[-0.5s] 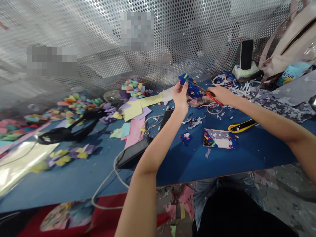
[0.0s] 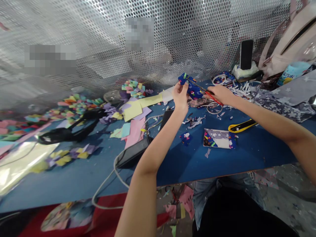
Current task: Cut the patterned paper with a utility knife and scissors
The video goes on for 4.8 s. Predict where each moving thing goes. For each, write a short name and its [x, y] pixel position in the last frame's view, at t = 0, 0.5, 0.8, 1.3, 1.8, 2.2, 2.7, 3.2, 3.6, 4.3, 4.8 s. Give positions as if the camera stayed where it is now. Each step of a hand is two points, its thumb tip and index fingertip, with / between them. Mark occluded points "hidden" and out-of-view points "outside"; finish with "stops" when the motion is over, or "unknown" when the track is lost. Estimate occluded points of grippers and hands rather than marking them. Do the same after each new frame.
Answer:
red and yellow handled scissors: [206, 92] [206, 91] [206, 91] [206, 91] [205, 90] [206, 90] [206, 90] [209, 87] [212, 91] hidden hidden
blue patterned sheet piece: [191, 86] [191, 86] [193, 87] [193, 87] [193, 87] [194, 88] [196, 89] [180, 91] [180, 100] hidden hidden
thin patterned strip: hidden hidden hidden hidden hidden hidden hidden hidden hidden [202, 96] [211, 105]
left hand: [187, 79]/[186, 84] [186, 78]/[186, 84] [190, 80]/[188, 86] [189, 80]/[188, 86] [189, 81]/[188, 85] [191, 81]/[190, 85] [194, 83]/[191, 88] [179, 86]/[177, 85] [199, 102]/[202, 99] [201, 101]/[201, 99] [205, 108]/[206, 109]
right hand: [202, 96]/[209, 97] [203, 97]/[208, 96] [202, 96]/[208, 95] [203, 96]/[208, 95] [202, 95]/[209, 96] [203, 96]/[208, 94] [204, 94]/[209, 94] [206, 90]/[213, 92] [213, 95]/[217, 92] [206, 96]/[202, 94] [218, 105]/[216, 106]

